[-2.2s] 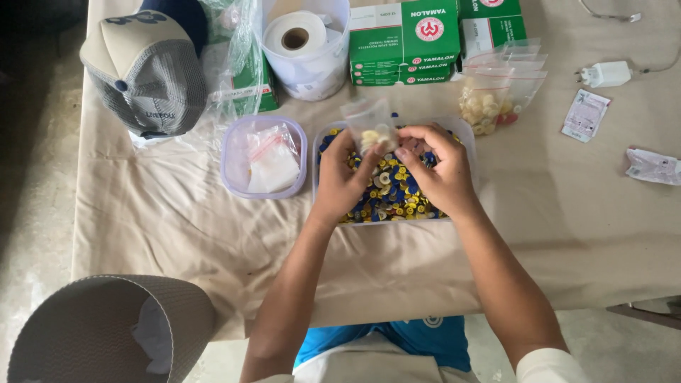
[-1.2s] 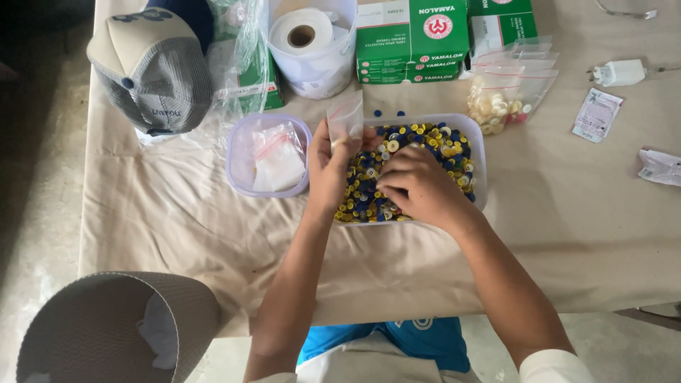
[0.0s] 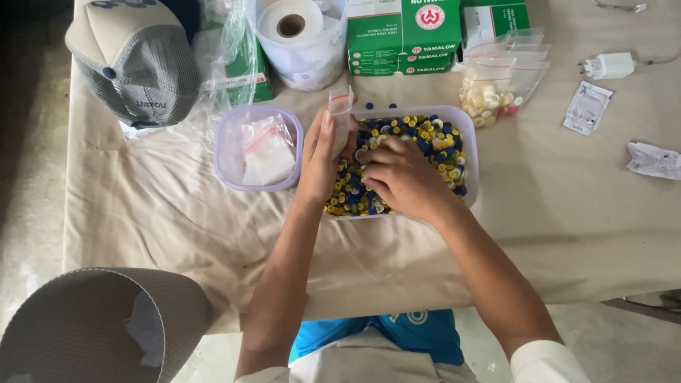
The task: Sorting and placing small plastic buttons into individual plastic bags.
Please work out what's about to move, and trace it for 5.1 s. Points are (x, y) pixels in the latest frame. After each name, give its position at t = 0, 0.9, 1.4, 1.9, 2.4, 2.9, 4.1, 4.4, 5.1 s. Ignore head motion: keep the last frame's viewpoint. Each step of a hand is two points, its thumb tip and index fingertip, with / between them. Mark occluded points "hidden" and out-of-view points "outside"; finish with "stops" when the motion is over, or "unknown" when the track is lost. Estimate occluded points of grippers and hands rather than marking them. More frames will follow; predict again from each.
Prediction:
small clear zip bag with cream buttons: (339, 117) (372, 129) (382, 134) (386, 142) (357, 147) (385, 120) (383, 128) (389, 128) (387, 135)
few cream buttons: (362, 156) (392, 143) (425, 118) (424, 132) hidden hidden hidden hidden hidden
left hand: (323, 119)/(351, 102) (368, 135)/(379, 127) (397, 149)/(383, 121) (401, 155)/(383, 130) (373, 132)/(348, 153) (384, 146)/(382, 143) (385, 142)/(381, 147) (389, 145)/(387, 134) (386, 144)/(382, 139)
right hand: (365, 177)/(366, 180) (396, 144)/(385, 137) (433, 124)/(422, 117) (428, 131)/(416, 121) (368, 180)/(379, 176) (384, 150)/(385, 164) (383, 155)/(390, 145) (388, 156)/(394, 146) (383, 161)/(384, 144)

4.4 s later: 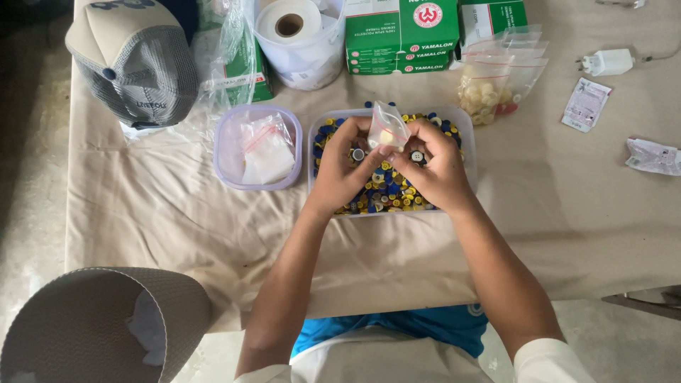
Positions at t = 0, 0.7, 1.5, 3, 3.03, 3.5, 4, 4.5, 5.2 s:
small clear zip bag with cream buttons: (387, 128) (386, 134) (388, 127) (354, 105) (355, 107) (348, 103) (324, 102) (344, 105) (355, 114)
left hand: (388, 144)/(386, 133) (384, 143)/(381, 139) (386, 141)/(379, 142) (357, 123)/(337, 140) (357, 124)/(337, 140) (356, 122)/(338, 138) (334, 120)/(331, 124) (349, 126)/(338, 131) (360, 129)/(348, 135)
right hand: (387, 155)/(393, 145) (382, 160)/(383, 143) (390, 149)/(393, 153) (362, 184)/(360, 149) (363, 184)/(359, 154) (401, 134)/(390, 123) (415, 129)/(410, 118) (418, 151)/(414, 149) (378, 157)/(371, 159)

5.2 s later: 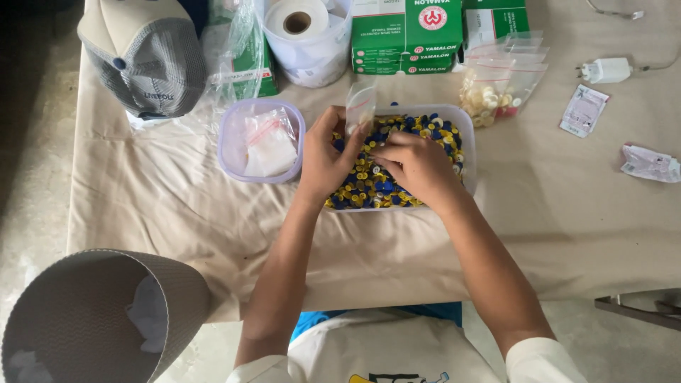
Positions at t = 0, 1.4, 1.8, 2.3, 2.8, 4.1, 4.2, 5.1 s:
small clear zip bag with cream buttons: (360, 110) (395, 146) (359, 142) (380, 129) (367, 119) (351, 107) stops
left hand: (365, 124)/(352, 130) (406, 161)/(386, 137) (367, 131)/(350, 139) (382, 144)/(378, 140) (376, 132)/(375, 132) (360, 115)/(353, 126) stops
right hand: (381, 153)/(374, 155) (410, 140)/(414, 129) (374, 161)/(387, 166) (381, 155)/(390, 150) (380, 149)/(395, 137) (380, 170)/(376, 130) (376, 163)/(373, 133) (371, 164)/(364, 162)

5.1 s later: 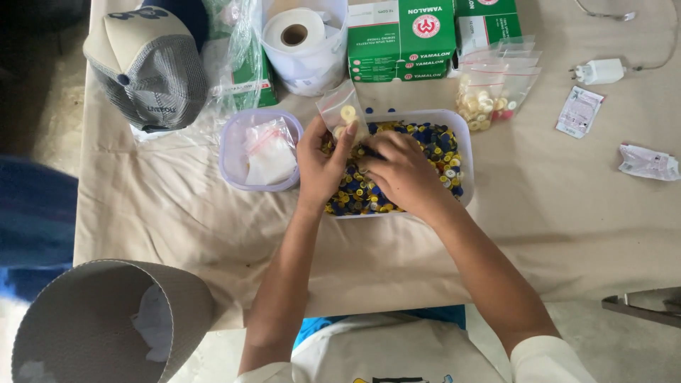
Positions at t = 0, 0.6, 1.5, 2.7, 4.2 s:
small clear zip bag with cream buttons: (343, 113) (343, 112) (340, 111) (332, 109) (369, 131)
left hand: (355, 123)/(347, 131) (355, 125)/(346, 133) (348, 125)/(344, 130) (343, 123)/(340, 120) (375, 131)/(367, 137)
right hand: (370, 169)/(362, 168) (388, 146)/(376, 142) (360, 191)/(342, 197) (355, 171)/(350, 169) (426, 125)/(416, 117)

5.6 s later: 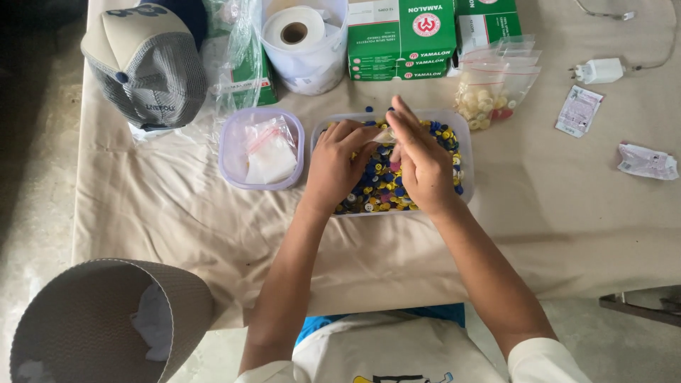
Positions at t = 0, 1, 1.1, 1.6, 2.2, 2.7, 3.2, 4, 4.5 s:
small clear zip bag with cream buttons: (379, 136) (386, 147) (376, 142) (356, 146) (341, 116) (338, 115) (337, 116) (339, 116) (351, 123)
cream button: hidden hidden hidden hidden hidden hidden (394, 143) (390, 166) (393, 165)
left hand: (376, 141)/(381, 133) (384, 154)/(390, 144) (377, 149)/(378, 137) (369, 134)/(360, 144) (346, 116)/(339, 130) (342, 117)/(335, 131) (341, 115)/(334, 130) (345, 115)/(340, 123) (358, 128)/(350, 133)
right hand: (411, 139)/(389, 114) (421, 150)/(414, 110) (412, 145)/(424, 102) (363, 177)/(366, 165) (373, 166)/(385, 144) (390, 146)/(377, 131) (409, 126)/(409, 126) (389, 168)/(390, 165) (389, 160)/(386, 160)

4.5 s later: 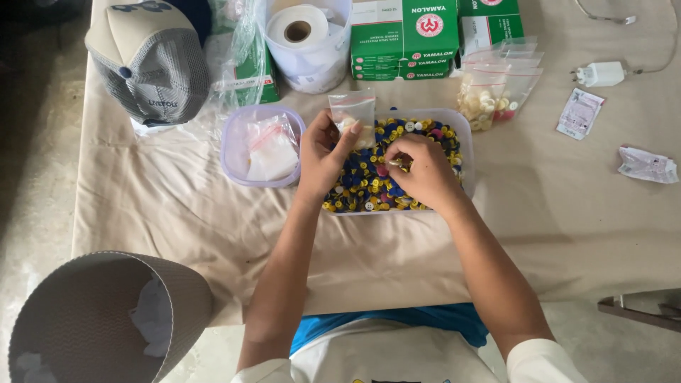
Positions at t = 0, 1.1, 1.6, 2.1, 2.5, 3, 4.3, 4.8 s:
small clear zip bag with cream buttons: (353, 119) (383, 139) (385, 141) (378, 120) (389, 114) (390, 132) (381, 144) (379, 149)
cream button: (395, 163) (407, 133) hidden hidden hidden hidden hidden hidden
left hand: (360, 125)/(352, 129) (388, 143)/(372, 145) (393, 148)/(377, 148) (367, 129)/(369, 128) (380, 144)/(379, 146) (390, 148)/(386, 145) (385, 149)/(383, 133) (378, 142)/(381, 134)
right hand: (390, 158)/(388, 158) (403, 129)/(400, 119) (411, 135)/(400, 106) (384, 152)/(385, 159) (384, 147)/(387, 148) (379, 154)/(385, 154) (390, 148)/(389, 130) (391, 148)/(391, 145)

